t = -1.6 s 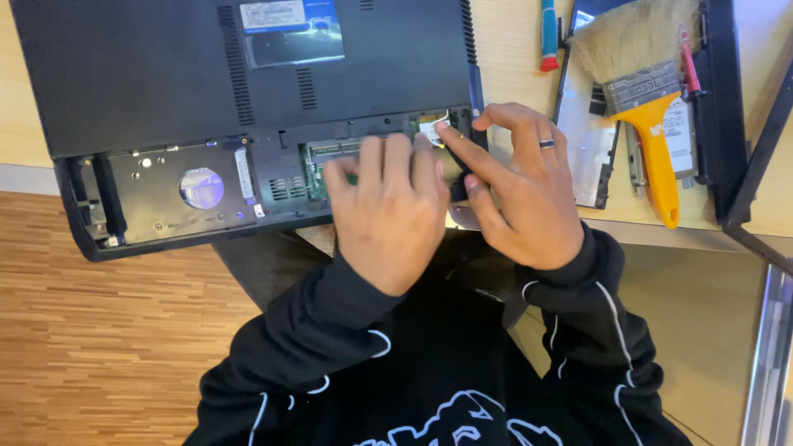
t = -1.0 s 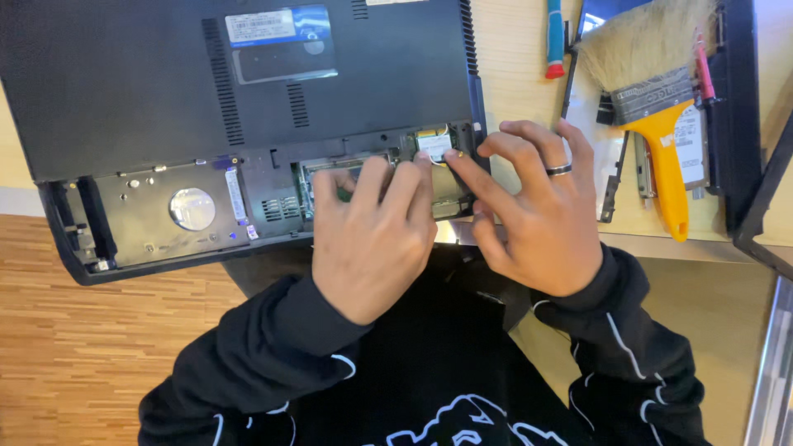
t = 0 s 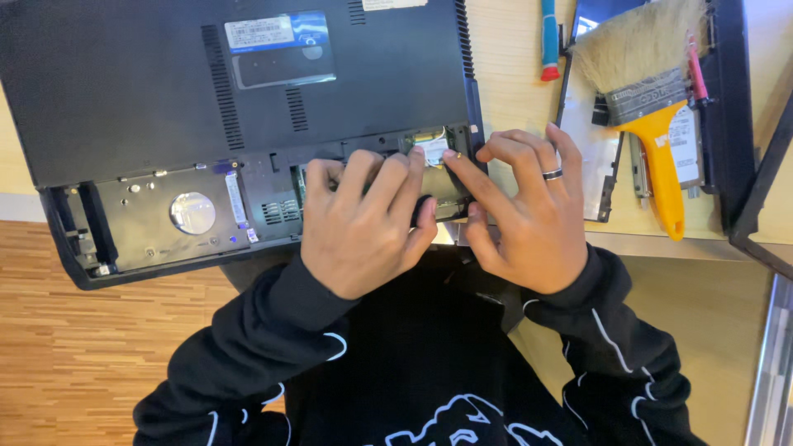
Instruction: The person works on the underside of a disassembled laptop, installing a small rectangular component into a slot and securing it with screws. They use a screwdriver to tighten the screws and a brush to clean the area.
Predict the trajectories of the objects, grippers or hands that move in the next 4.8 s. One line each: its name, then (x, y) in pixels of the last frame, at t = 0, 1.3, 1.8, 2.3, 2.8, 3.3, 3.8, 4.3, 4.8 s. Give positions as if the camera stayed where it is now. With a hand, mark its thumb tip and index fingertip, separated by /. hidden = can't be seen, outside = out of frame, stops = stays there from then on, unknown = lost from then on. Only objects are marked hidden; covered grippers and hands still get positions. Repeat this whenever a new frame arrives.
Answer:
left hand: (431, 193)/(416, 152) (421, 198)/(417, 157) (424, 201)/(417, 153) (425, 200)/(413, 150) (426, 203)/(418, 153) (427, 202)/(417, 165) (429, 190)/(412, 148) (434, 175)/(411, 140) (428, 166)/(402, 143)
right hand: (477, 202)/(450, 155) (468, 201)/(451, 156) (468, 200)/(453, 161) (468, 200)/(449, 163) (466, 204)/(449, 161) (465, 201)/(448, 161) (461, 195)/(451, 148) (460, 183)/(450, 137) (463, 182)/(441, 145)

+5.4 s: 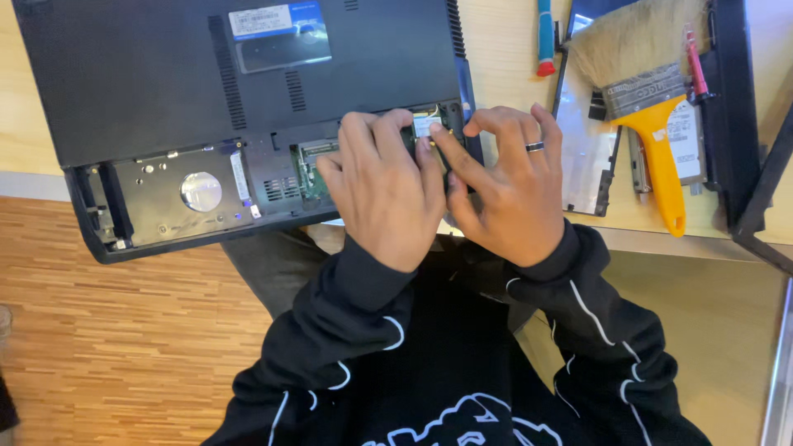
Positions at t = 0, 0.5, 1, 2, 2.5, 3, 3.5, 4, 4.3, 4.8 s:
small wireless card with white label: (426, 124) (431, 122) (401, 117) (410, 129) (424, 122) (428, 129) (421, 124) (422, 123) (420, 126) (424, 130)
left hand: (417, 140)/(406, 125) (416, 135)/(407, 128) (394, 121)/(386, 99) (413, 137)/(400, 119) (418, 126)/(403, 115) (417, 147)/(410, 115) (408, 132)/(398, 131) (419, 147)/(404, 120) (415, 142)/(404, 121) (420, 150)/(407, 120)
right hand: (455, 166)/(433, 128) (461, 165)/(444, 123) (455, 152)/(446, 108) (448, 127)/(451, 121) (434, 141)/(446, 117) (440, 144)/(449, 126) (436, 134)/(445, 120) (438, 144)/(437, 115) stops

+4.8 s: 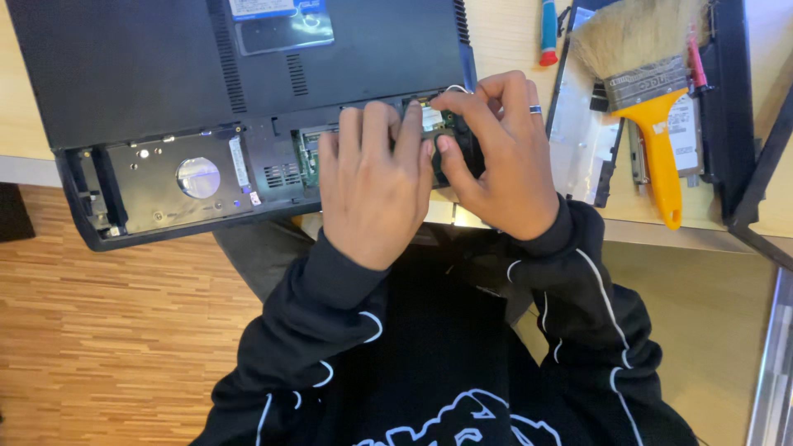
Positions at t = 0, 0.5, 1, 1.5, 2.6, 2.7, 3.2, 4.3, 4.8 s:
thin white antenna wire: (456, 88) (451, 98) (443, 96) (444, 98) (445, 101) (446, 102) (453, 97) (434, 98) (432, 94)
left hand: (426, 136)/(413, 106) (420, 134)/(409, 123) (399, 132)/(401, 119) (393, 139)/(401, 118) (420, 133)/(408, 112) (423, 134)/(408, 111) (438, 120)/(423, 97) (413, 124)/(406, 125) (413, 122)/(396, 106)
right hand: (442, 133)/(441, 103) (451, 141)/(447, 102) (427, 137)/(443, 123) (431, 124)/(441, 118) (437, 122)/(442, 121) (437, 120)/(441, 120) (465, 114)/(457, 121) (439, 125)/(443, 118) (443, 120)/(445, 118)

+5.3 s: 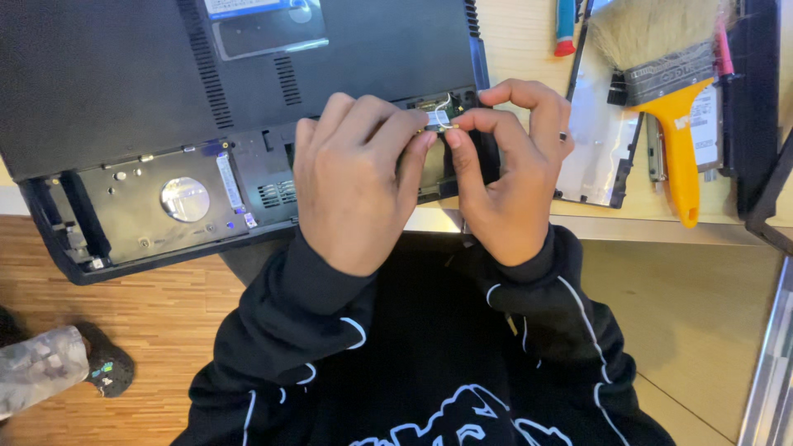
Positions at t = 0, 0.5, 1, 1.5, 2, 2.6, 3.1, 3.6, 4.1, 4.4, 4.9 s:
thin white antenna wire: (442, 110) (450, 107) (450, 108) (449, 108) (448, 109) (449, 111) (450, 109) (449, 111) (455, 105) (454, 104) (447, 132)
left hand: (426, 128)/(424, 129) (428, 129)/(434, 124) (427, 128)/(434, 130) (432, 124)/(424, 129) (432, 118)/(426, 128) (408, 126)/(409, 130) (419, 141)/(430, 118) (429, 144)/(437, 112) (428, 146)/(424, 121) (425, 153)/(427, 119) (400, 146)/(414, 128)
right hand: (456, 128)/(460, 129) (458, 123)/(462, 124) (450, 124)/(461, 126) (456, 128)/(459, 127) (456, 131)/(458, 130) (458, 139)/(461, 124) (443, 151)/(452, 116) (450, 156)/(454, 111) (460, 153)/(457, 119) (451, 160)/(455, 124) (450, 167)/(457, 126)

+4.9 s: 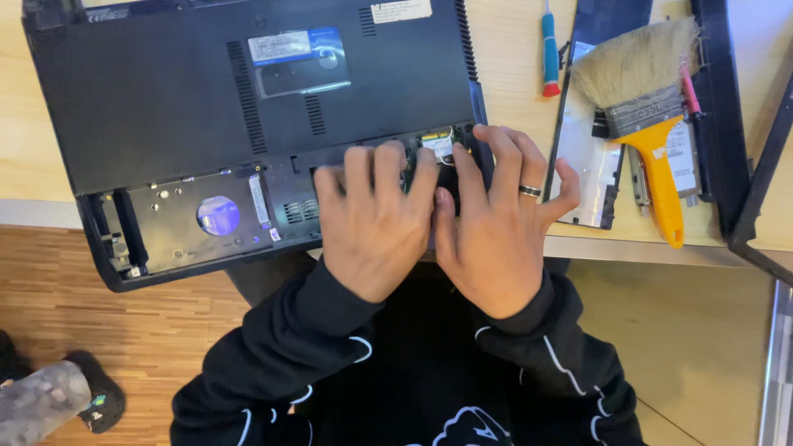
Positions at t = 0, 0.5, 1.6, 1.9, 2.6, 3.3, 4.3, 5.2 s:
small wireless card with white label: (437, 146) (439, 150) (444, 153) (444, 153) (442, 140) (440, 136) (441, 135) (441, 129)
thin white antenna wire: (447, 160) hidden (464, 141) (459, 143) (454, 150) (450, 148) stops
left hand: (407, 170)/(419, 156) (431, 194)/(424, 149) (445, 159)/(437, 162) (435, 154)/(439, 162) (444, 150)/(437, 155) (440, 151)/(440, 150) (440, 156)/(437, 147) (437, 132)/(431, 137)
right hand: (450, 190)/(456, 155) (451, 185)/(453, 159) (462, 149)/(458, 160) (459, 148)/(464, 158) (456, 150)/(465, 155) (459, 147)/(463, 142) (462, 143)/(465, 140) (451, 147)/(455, 143)

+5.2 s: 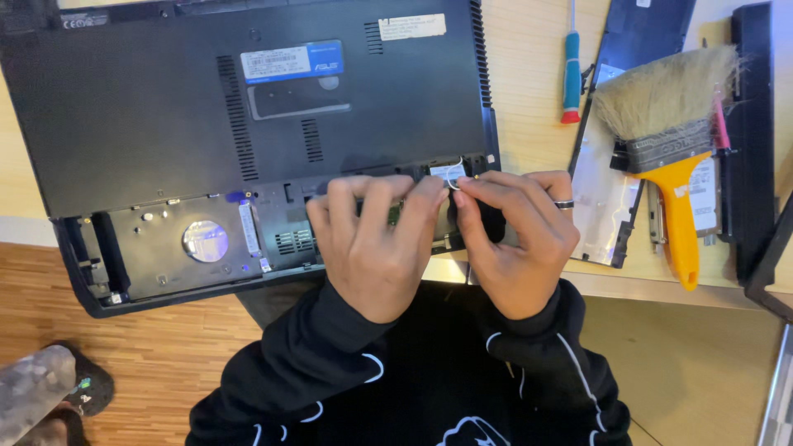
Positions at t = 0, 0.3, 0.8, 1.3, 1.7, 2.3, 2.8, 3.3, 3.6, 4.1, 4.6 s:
left hand: (443, 177)/(437, 181) (442, 191)/(424, 189) (436, 190)/(420, 184) (441, 190)/(430, 185) (436, 192)/(425, 186) (439, 187)/(419, 199) (426, 181)/(423, 189) stops
right hand: (458, 189)/(462, 185) (460, 194)/(464, 190) (459, 193)/(464, 191) (461, 189)/(464, 191) (461, 188)/(462, 190) (461, 187)/(457, 191) (457, 197)/(456, 187) (446, 219)/(456, 189) stops

